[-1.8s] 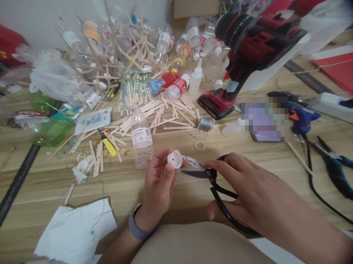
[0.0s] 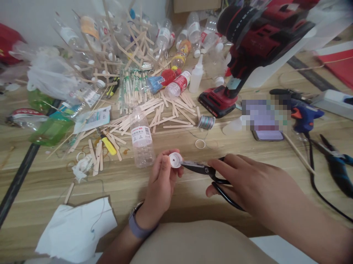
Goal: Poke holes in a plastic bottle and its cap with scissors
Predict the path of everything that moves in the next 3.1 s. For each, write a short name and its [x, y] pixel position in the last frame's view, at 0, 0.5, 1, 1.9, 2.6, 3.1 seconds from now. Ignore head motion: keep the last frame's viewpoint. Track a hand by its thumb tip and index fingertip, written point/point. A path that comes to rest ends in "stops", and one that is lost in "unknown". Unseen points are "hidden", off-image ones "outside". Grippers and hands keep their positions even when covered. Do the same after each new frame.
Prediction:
left hand: [167, 154]/[178, 154] [169, 156]/[176, 153] [171, 158]/[177, 154] [171, 153]/[180, 155] [165, 152]/[178, 158] [166, 152]/[179, 161]
right hand: [209, 185]/[211, 169] [199, 192]/[208, 165] [204, 188]/[212, 175] [207, 175]/[211, 170] [204, 187]/[210, 166] [202, 178]/[215, 176]

